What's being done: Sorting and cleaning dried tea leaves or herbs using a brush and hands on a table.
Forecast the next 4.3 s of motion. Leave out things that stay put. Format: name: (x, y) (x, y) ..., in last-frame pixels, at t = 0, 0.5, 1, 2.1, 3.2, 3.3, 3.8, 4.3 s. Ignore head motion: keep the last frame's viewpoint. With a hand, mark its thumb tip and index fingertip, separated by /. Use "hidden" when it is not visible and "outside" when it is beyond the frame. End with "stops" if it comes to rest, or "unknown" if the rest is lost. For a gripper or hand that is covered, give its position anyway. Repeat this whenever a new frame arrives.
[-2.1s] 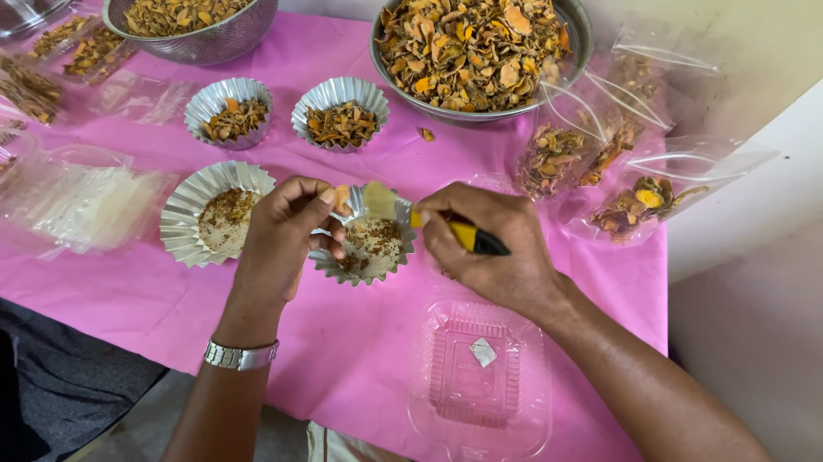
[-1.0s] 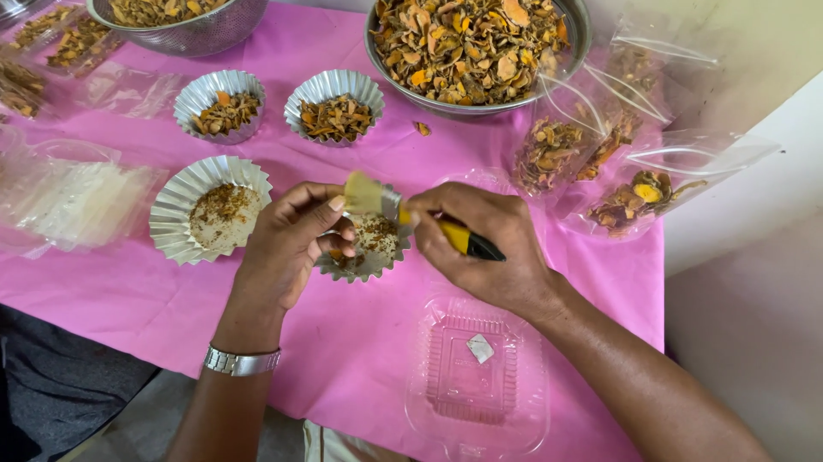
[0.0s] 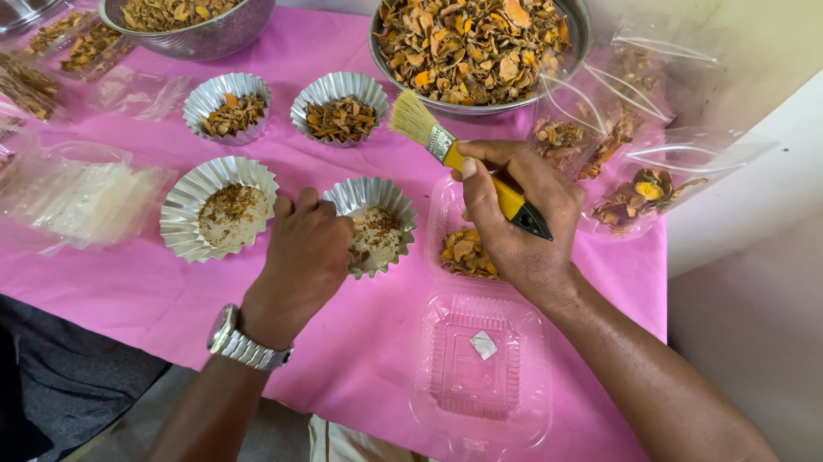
yellow-handled paintbrush: (468, 166) (458, 175) (426, 218) (492, 154) (424, 208) (414, 224) (496, 153) (482, 164)
left hand: (341, 250)/(340, 247) (337, 246)/(342, 251) (332, 205)/(337, 195) (404, 223)/(413, 209) (341, 197)/(349, 187) (342, 193)/(350, 181) (424, 216)/(425, 207) (316, 243)/(333, 251)
right hand: (473, 164)/(463, 149) (455, 169)/(443, 157) (422, 211)/(412, 209) (503, 150)/(490, 139) (417, 211)/(408, 206) (419, 220)/(412, 214) (501, 148)/(489, 139) (484, 160)/(472, 152)

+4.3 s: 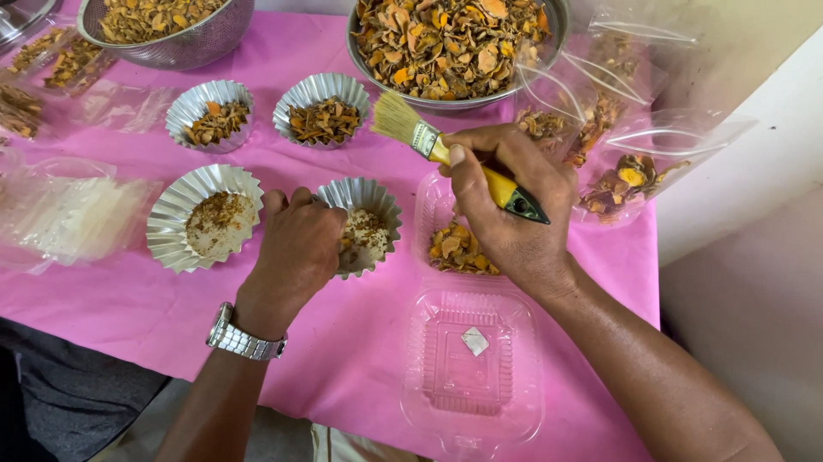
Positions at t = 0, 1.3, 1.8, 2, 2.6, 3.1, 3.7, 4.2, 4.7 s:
yellow-handled paintbrush: (458, 158) (394, 226) (419, 189) (469, 136) (451, 157) (402, 198) (443, 162) (474, 142) (449, 161)
dried orange herb slice: hidden (327, 187) (342, 186) (402, 199) hidden hidden hidden hidden hidden
left hand: (306, 247)/(323, 253) (319, 189)/(326, 190) (330, 189)/(339, 189) (398, 192)/(403, 195) (340, 253)/(341, 266) (342, 203)/(348, 197) (342, 188)/(348, 174) (358, 213)/(362, 215) (320, 233)/(337, 225)
right hand: (458, 153)/(447, 146) (389, 223)/(386, 216) (418, 192)/(410, 186) (472, 136)/(459, 130) (450, 157)/(440, 146) (398, 203)/(388, 192) (443, 166)/(434, 161) (477, 140)/(467, 131) (447, 160)/(437, 153)

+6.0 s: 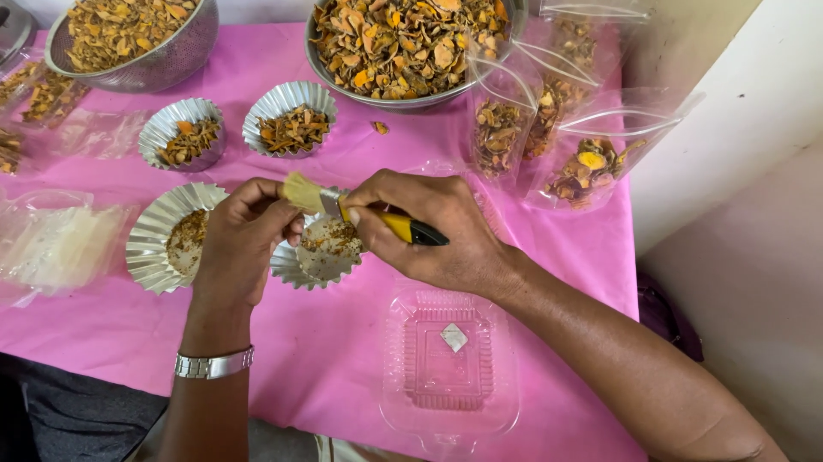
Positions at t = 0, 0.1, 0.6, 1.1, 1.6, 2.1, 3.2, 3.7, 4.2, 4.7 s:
yellow-handled paintbrush: (364, 213) (372, 212) (414, 144) (405, 159) (398, 162) (365, 216) (418, 172) (312, 182) (428, 242) (460, 234)
small fluted metal tin: (318, 244) (318, 244) (318, 244) (318, 244) (318, 244) (318, 244) (318, 244) (318, 244) (331, 224) (240, 210)
dried orange herb slice: hidden hidden hidden hidden (307, 225) (301, 192) hidden hidden hidden hidden
left hand: (296, 206)/(296, 199) (306, 200)/(304, 195) (402, 209)/(414, 226) (298, 244)/(300, 224) (307, 242)/(303, 229) (305, 198)/(304, 193) (375, 208)/(367, 203) (134, 217)/(106, 186) (323, 281)/(322, 278) (240, 273)/(244, 267)
right hand: (354, 218)/(351, 216) (366, 206)/(361, 203) (412, 142)/(407, 136) (399, 159)/(393, 155) (393, 165)/(386, 156) (364, 207)/(354, 209) (424, 165)/(431, 154) (306, 202)/(289, 173) (423, 254)/(416, 232) (451, 241)/(447, 228)

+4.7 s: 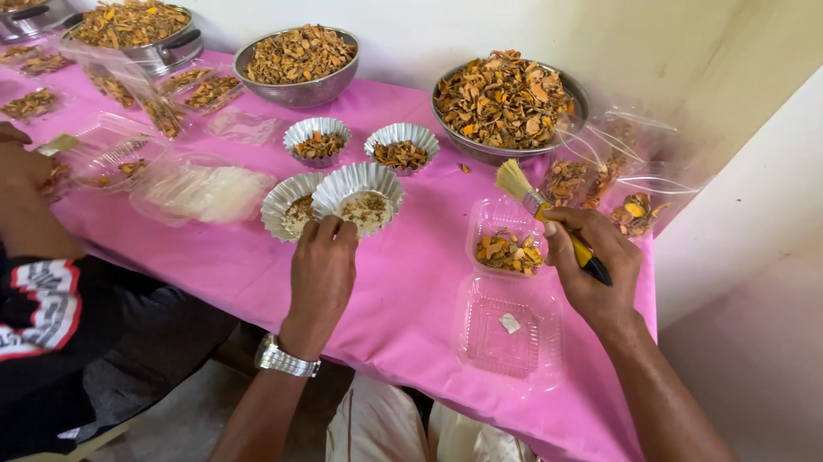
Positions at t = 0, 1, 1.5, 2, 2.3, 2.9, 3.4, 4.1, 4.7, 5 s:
yellow-handled paintbrush: (553, 221) (564, 218) (548, 217) (428, 233) (405, 238) stops
small fluted metal tin: (358, 199) (281, 184) (408, 221) (390, 219) stops
left hand: (349, 242)/(354, 239) (272, 202)/(278, 210) (395, 259)/(396, 255) (387, 271)/(384, 244) (395, 291)/(387, 254) (400, 292)/(389, 255) (396, 293)/(386, 262) (389, 293)/(383, 270) stops
right hand: (547, 224)/(545, 216) (564, 222)/(560, 214) (544, 232)/(539, 212) (427, 241)/(428, 234) (401, 265)/(398, 241) (476, 191)/(455, 183) (479, 184)/(473, 187) (466, 141)/(453, 139) (477, 188)/(476, 204) (471, 215)/(474, 218)

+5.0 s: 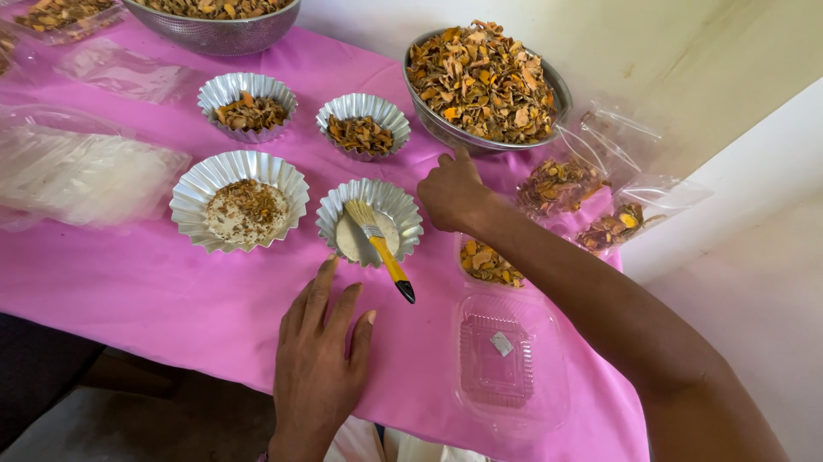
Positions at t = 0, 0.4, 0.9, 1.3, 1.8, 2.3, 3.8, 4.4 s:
yellow-handled paintbrush: (379, 245) (379, 245) (379, 245) (379, 245) (379, 245) (379, 245) (466, 182) (445, 234)
left hand: (365, 315)/(358, 288) (366, 316)/(358, 290) (364, 315)/(357, 291) (365, 316)/(358, 291) (364, 315)/(357, 290) (366, 318)/(360, 287) (280, 259)/(252, 226) (239, 274)/(211, 234)
right hand: (443, 209)/(447, 212) (452, 186)/(453, 194) (458, 180)/(453, 191) (430, 198)/(447, 201) (438, 200)/(449, 200) (337, 201)/(349, 206) (475, 194)/(473, 180) (464, 246)/(454, 225)

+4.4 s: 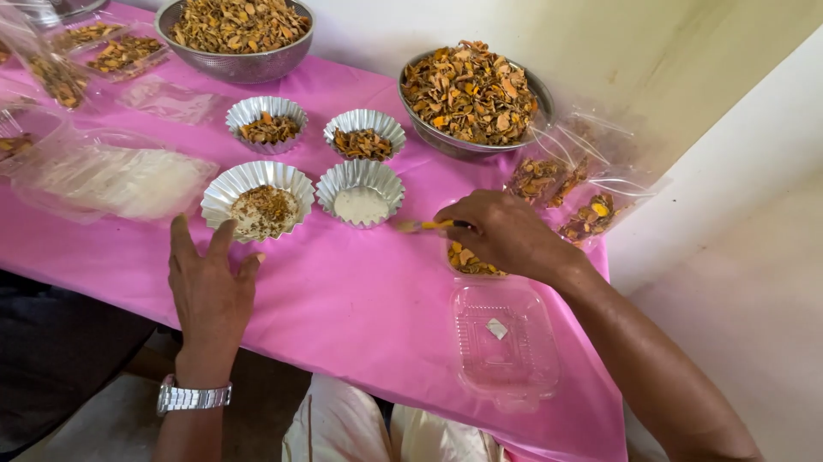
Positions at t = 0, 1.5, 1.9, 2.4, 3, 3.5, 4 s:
yellow-handled paintbrush: (435, 226) (434, 219) (425, 232) (408, 217) (354, 230) (407, 295) (398, 338)
wide fluted metal tin with crumbs: (257, 201) (308, 305) (301, 351) (314, 406) (324, 453) (333, 421) (336, 400)
left hand: (255, 260)/(232, 226) (287, 365)/(285, 350) (274, 413)/(275, 400) unknown
right hand: (446, 233)/(437, 215) (431, 227)/(430, 221) (419, 233)/(431, 246) (407, 233)/(404, 221) (361, 247)/(349, 233) (414, 314)/(398, 295) (406, 360)/(392, 340)

